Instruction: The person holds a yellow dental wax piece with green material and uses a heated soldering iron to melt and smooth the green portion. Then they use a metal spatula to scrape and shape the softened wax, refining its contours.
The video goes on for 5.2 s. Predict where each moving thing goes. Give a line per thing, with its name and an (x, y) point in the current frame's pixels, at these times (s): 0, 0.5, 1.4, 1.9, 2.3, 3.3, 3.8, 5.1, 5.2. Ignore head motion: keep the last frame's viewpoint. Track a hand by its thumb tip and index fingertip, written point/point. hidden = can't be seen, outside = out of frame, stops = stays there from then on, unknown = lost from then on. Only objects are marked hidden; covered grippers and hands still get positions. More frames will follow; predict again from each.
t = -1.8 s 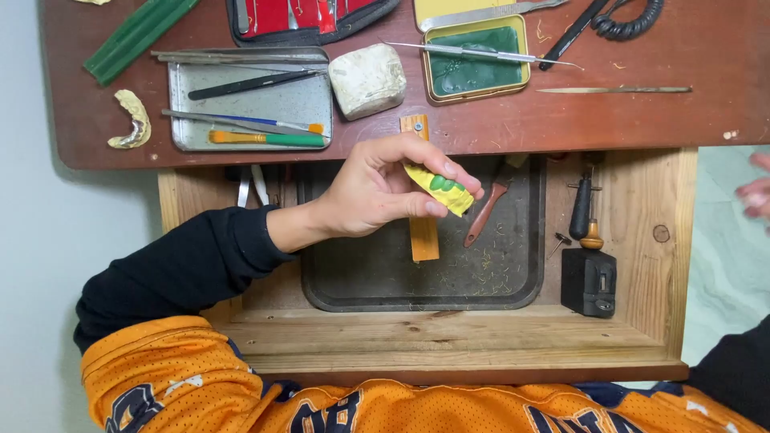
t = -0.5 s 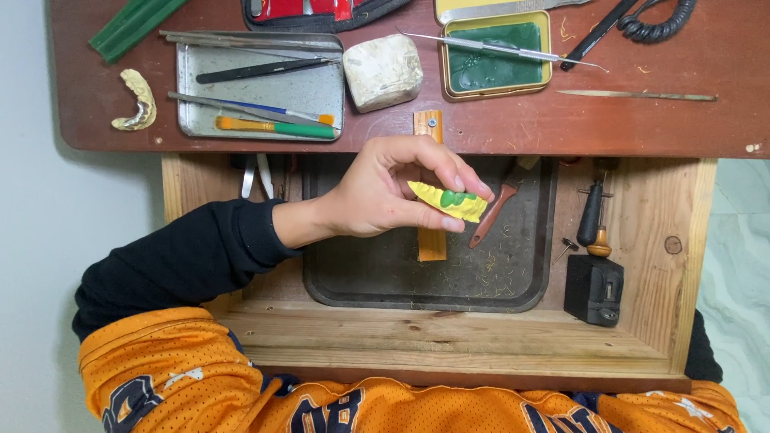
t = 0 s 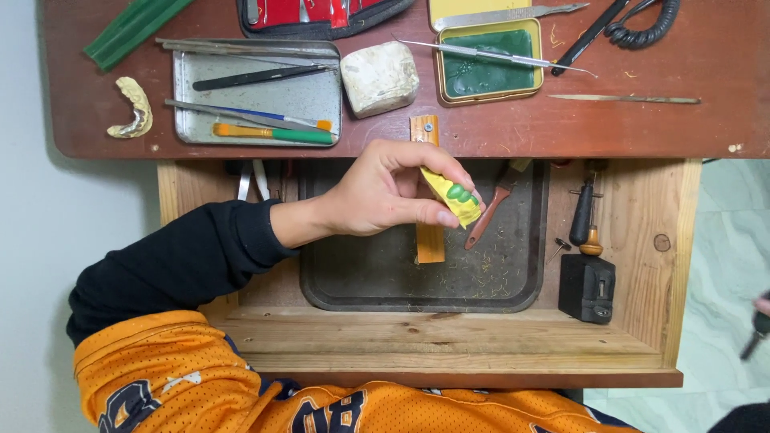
yellow dental model with green wax: (455, 197) (454, 199) (451, 197) (450, 196) (452, 194) (449, 195) (450, 194) (442, 162) (441, 161)
blue and green soldering iron: hidden (755, 160) (624, 42) (612, 70) (596, 75) (589, 75) (591, 72) (628, 94) (622, 99)
left hand: (450, 226)/(469, 188) (452, 228)/(468, 188) (450, 226)/(467, 189) (448, 224)/(465, 186) (449, 219)/(466, 181) (449, 224)/(460, 183) (449, 224)/(459, 183) (448, 184)/(447, 144) (449, 183)/(444, 145)

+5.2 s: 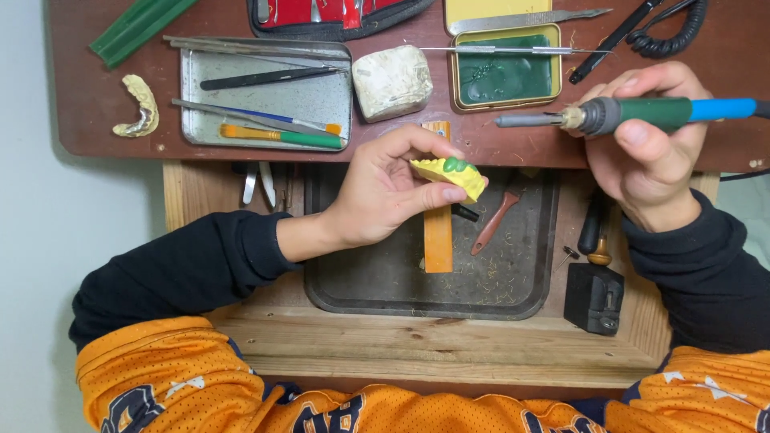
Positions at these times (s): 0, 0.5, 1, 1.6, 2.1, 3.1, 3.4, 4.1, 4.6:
blue and green soldering iron: (644, 114) (622, 134) (615, 140) stops
right hand: (620, 124)/(628, 91) (603, 149)/(600, 119) (597, 153)/(593, 125) stops

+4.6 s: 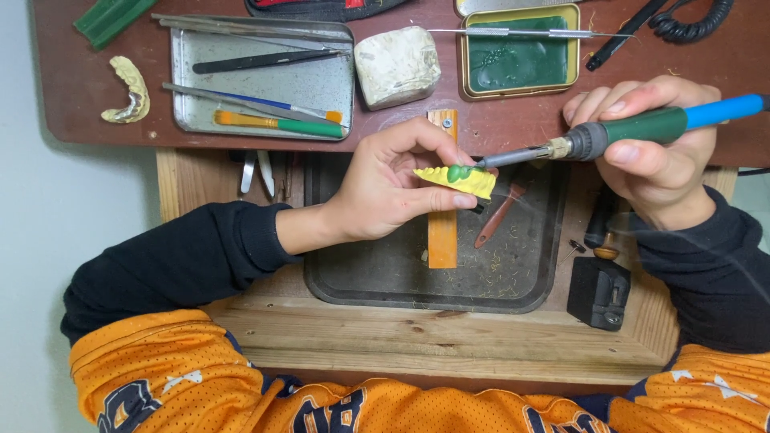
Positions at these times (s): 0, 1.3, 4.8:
blue and green soldering iron: (635, 131) (652, 123) hidden
left hand: (467, 205)/(459, 166) (466, 215)/(462, 175) (459, 216)/(481, 176)
right hand: (610, 147)/(613, 112) (629, 142)/(628, 107) unknown

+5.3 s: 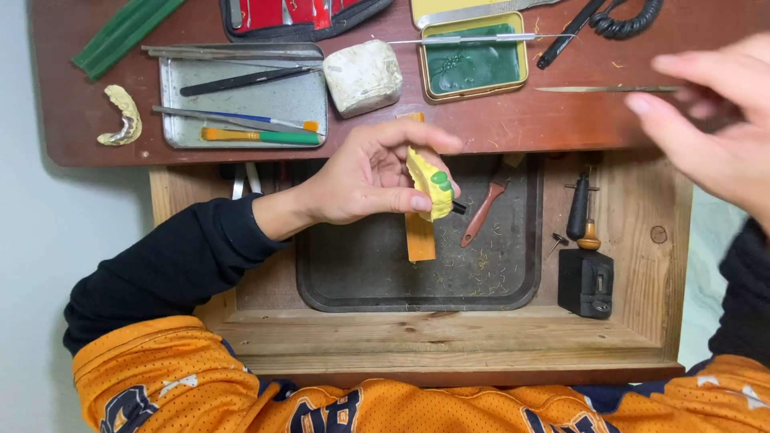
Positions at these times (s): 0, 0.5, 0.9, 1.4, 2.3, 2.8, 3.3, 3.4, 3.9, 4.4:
double-ended metal wax carver: (479, 38) (502, 16) (671, 131) (548, 179) (551, 205) stops
left hand: (430, 206)/(450, 159) (420, 205)/(443, 167) (425, 210)/(431, 175) (431, 215)/(421, 183) (435, 213)/(429, 185) (436, 214)/(430, 184) (436, 215)/(431, 185) stops
right hand: (642, 99)/(665, 64) (536, 28)/(561, 30) (655, 117)/(652, 119) (497, 211)/(509, 192) (492, 224)/(515, 205) (494, 227)/(515, 206) (491, 226)/(514, 207) (489, 228)/(512, 208) (491, 224)/(517, 209) (488, 225)/(520, 214)

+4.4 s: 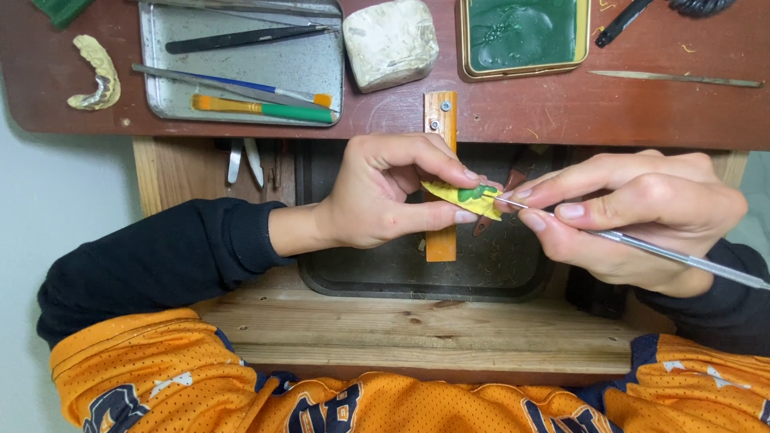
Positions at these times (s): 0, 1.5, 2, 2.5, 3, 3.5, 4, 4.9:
yellow dental model with green wax: (467, 198) (473, 230) (473, 229) (473, 232) (473, 234) (472, 240) stops
double-ended metal wax carver: (647, 247) (650, 281) (651, 281) (650, 282) (651, 284) (650, 286) (649, 293) (644, 298)
left hand: (466, 220)/(469, 182) (474, 257)/(471, 215) (474, 256)/(471, 217) (474, 257)/(472, 221) (474, 260)/(471, 217) (472, 264)/(462, 208) (474, 265)/(464, 232) (475, 263)/(464, 234)
right hand: (525, 235)/(569, 227) (545, 263)/(576, 253) (542, 263)/(575, 254) (544, 265)/(576, 255) (543, 268)/(575, 258) (542, 274)/(579, 264) (542, 278)/(578, 265) (541, 272)/(575, 268)

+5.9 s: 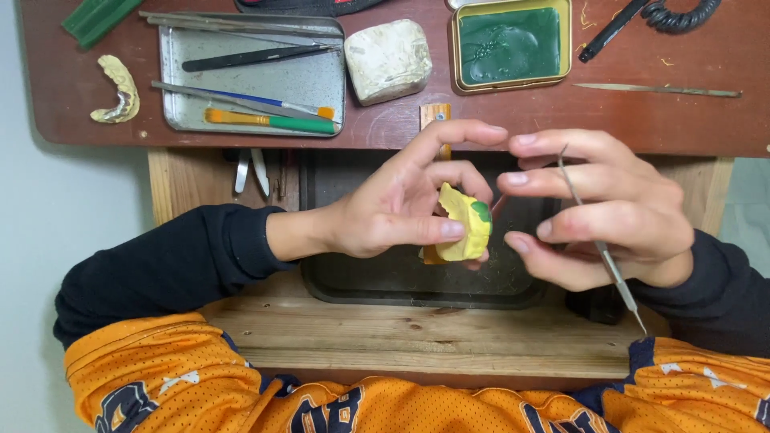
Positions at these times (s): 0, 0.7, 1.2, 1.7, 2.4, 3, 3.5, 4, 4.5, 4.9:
yellow dental model with green wax: (464, 225) (477, 214) (469, 208) (467, 210) (475, 235) (474, 236) stops
double-ended metal wax carver: (604, 249) (591, 249) (629, 248) (628, 241) (640, 294) (637, 295) (636, 296) stops
left hand: (460, 229)/(494, 136) (473, 259)/(492, 189) (474, 235)/(469, 198) (472, 234)/(471, 195) (472, 256)/(482, 220) (472, 256)/(485, 222) (473, 261)/(485, 223) stops
right hand: (511, 236)/(543, 224) (500, 234)/(565, 239) (550, 243)/(579, 232) (534, 239)/(557, 225) (534, 281)/(564, 268) (534, 282)/(562, 272) (534, 286)/(560, 275) (530, 286)/(560, 276) (529, 282)/(559, 277) (524, 279)/(560, 280)

